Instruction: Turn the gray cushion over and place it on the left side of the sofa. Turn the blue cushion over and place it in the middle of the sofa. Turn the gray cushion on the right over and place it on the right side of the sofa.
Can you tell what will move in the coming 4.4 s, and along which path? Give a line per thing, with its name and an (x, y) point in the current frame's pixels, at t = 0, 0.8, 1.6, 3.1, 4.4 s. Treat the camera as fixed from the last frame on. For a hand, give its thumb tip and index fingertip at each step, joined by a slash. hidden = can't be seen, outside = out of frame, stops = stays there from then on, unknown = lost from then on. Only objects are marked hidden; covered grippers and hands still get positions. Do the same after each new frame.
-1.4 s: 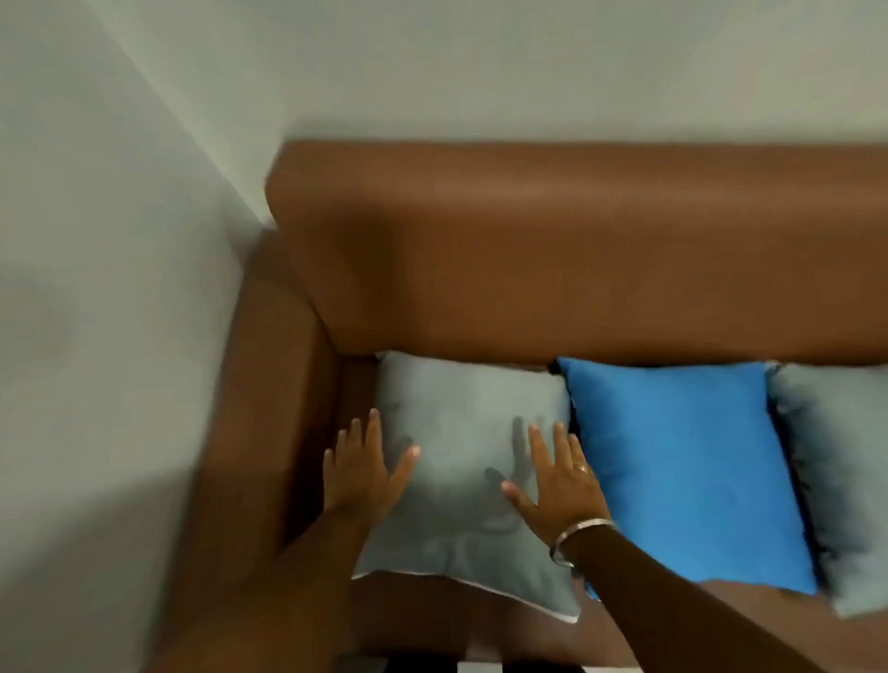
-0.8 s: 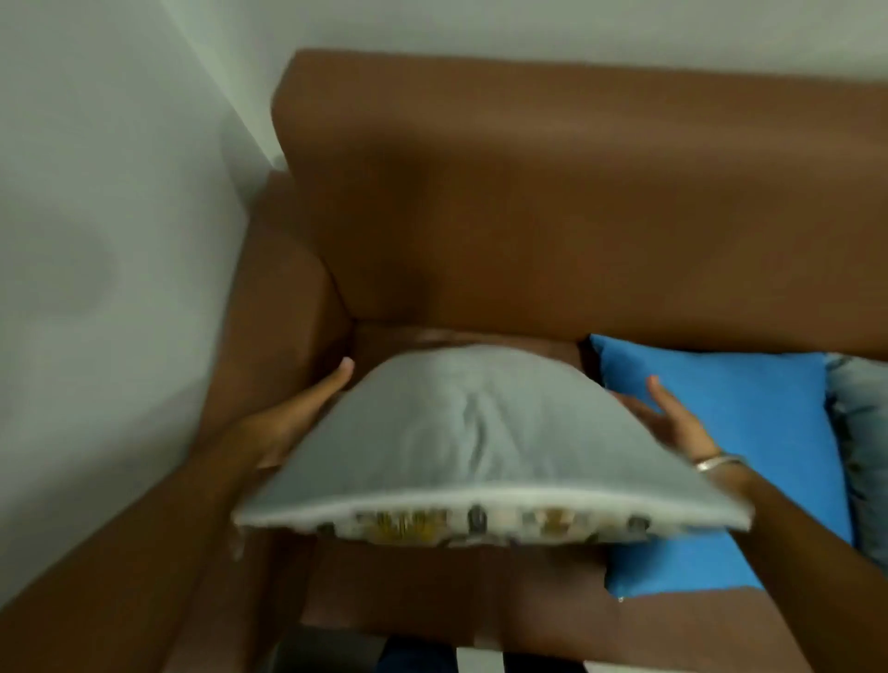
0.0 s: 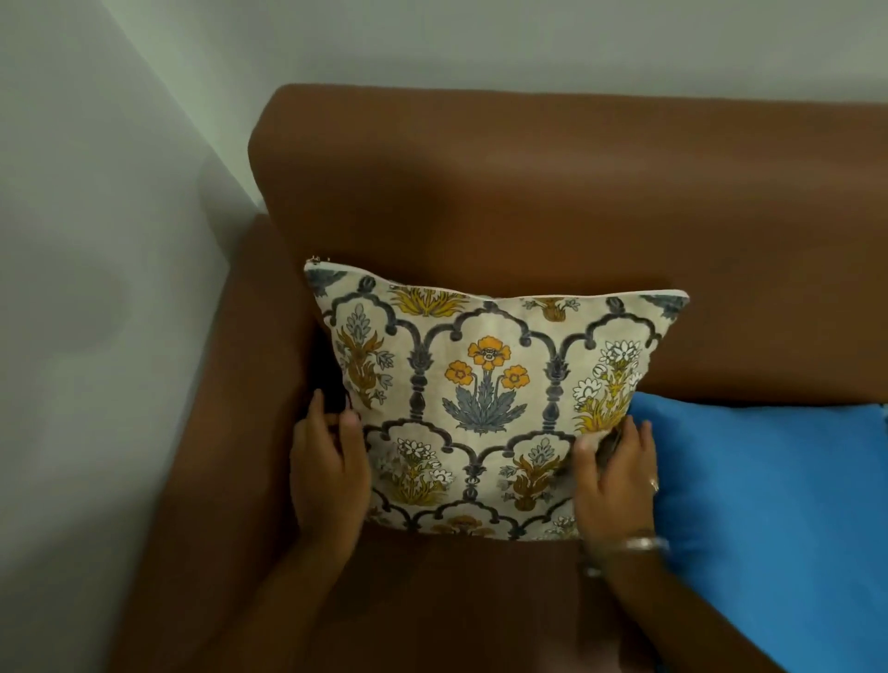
blue cushion with fan-patterned face: (777, 527) (777, 527) (852, 550) (748, 442) (748, 442)
left hand: (357, 412)/(342, 397) (446, 388)/(421, 314) (657, 510)/(625, 522) outside outside
right hand: (579, 432)/(613, 413) (632, 395)/(667, 326) outside outside outside

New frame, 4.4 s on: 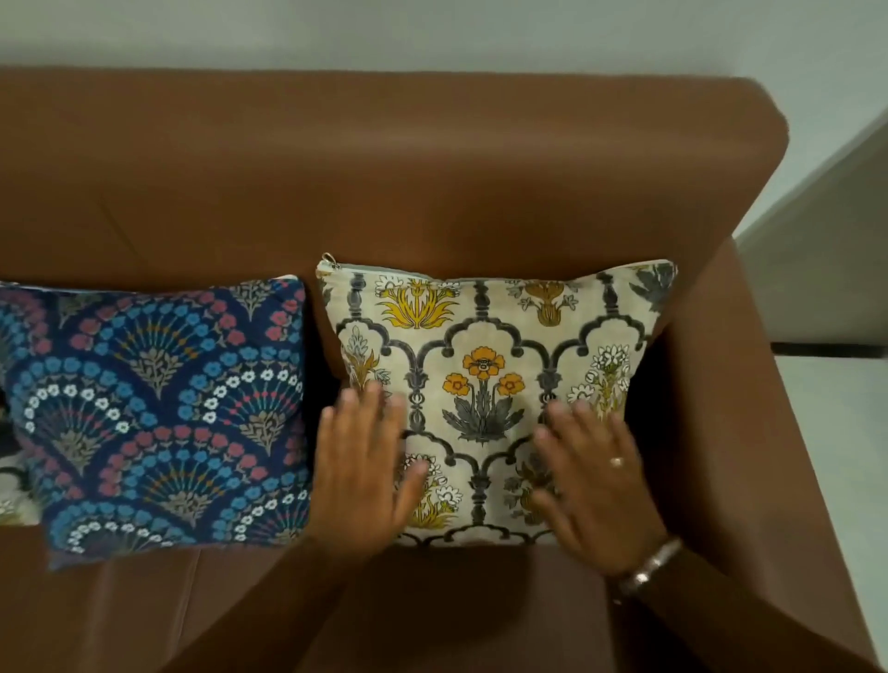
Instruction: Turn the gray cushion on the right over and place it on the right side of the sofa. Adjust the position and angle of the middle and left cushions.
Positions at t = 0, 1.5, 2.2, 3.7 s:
gray cushion with cream floral face: (14, 483) (14, 483) (14, 483) outside
blue cushion with fan-patterned face: (166, 416) (166, 416) (110, 366) outside
gray cushion with cream floral face: (486, 402) (490, 353) (140, 366) hidden
left hand: (424, 454)/(391, 386) (273, 404)/(290, 408) (2, 410)/(131, 407) outside
right hand: (528, 480)/(540, 407) (505, 405)/(528, 339) (75, 315)/(145, 254) outside

